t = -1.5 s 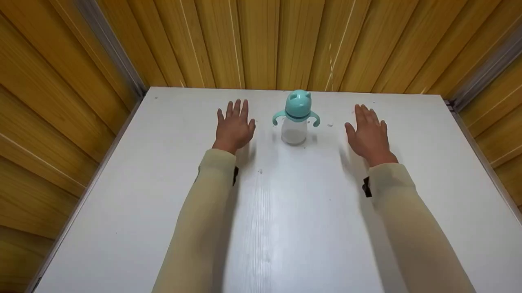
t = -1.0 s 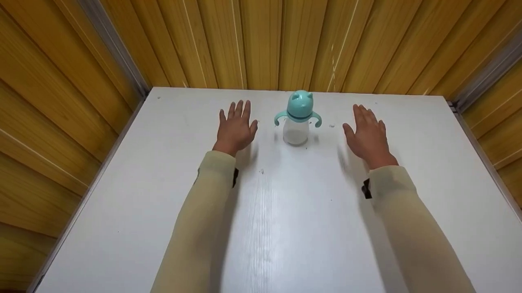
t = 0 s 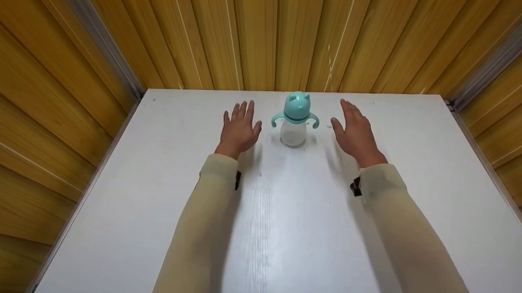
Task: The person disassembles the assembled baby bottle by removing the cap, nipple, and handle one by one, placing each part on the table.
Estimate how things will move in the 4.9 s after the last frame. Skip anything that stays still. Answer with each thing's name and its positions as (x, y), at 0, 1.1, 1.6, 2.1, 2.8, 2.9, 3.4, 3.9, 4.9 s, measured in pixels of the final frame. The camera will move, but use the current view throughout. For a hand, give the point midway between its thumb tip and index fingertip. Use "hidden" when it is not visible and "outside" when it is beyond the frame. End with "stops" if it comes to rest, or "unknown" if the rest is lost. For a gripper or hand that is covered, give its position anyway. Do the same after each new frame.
right hand: (341, 112) (330, 108) (325, 107) (320, 108) (311, 108) (310, 108) (306, 105) (303, 103) (300, 107)

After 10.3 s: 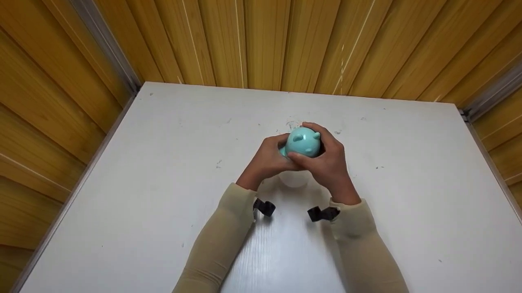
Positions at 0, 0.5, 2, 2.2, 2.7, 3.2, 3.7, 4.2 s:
teal bottle cap with animal ears: (303, 142) (304, 144) (316, 139) (320, 138) (331, 134) (339, 132) (342, 132) (344, 136)
right hand: (300, 142) (300, 145) (318, 135) (322, 133) (336, 126) (344, 124) (346, 126) (347, 129)

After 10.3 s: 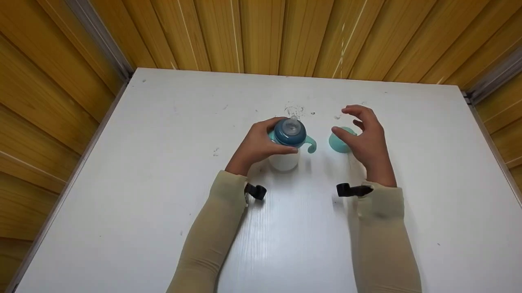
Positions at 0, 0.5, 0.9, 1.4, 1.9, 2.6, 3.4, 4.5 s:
clear baby bottle with teal handles and blue nipple collar: (285, 152) (285, 152) (286, 153) (287, 153) (288, 154) (291, 157) stops
right hand: (342, 121) (335, 123) (329, 124) (322, 127) (316, 130) (306, 135) (300, 138) (297, 137)

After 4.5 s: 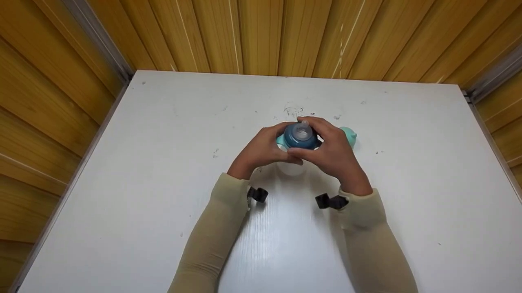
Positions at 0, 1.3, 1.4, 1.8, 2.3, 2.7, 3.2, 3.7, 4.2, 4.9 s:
clear baby bottle with teal handles and blue nipple collar: (293, 160) (289, 163) (289, 163) (290, 165) (291, 166) (291, 168) (290, 170) (290, 172) (290, 165) (292, 158)
left hand: (308, 145) (306, 150) (306, 151) (305, 153) (305, 154) (304, 157) (302, 159) (301, 161) (306, 152) (306, 140)
right hand: (297, 138) (292, 141) (292, 142) (292, 144) (293, 146) (293, 148) (293, 150) (294, 151) (297, 141) (297, 133)

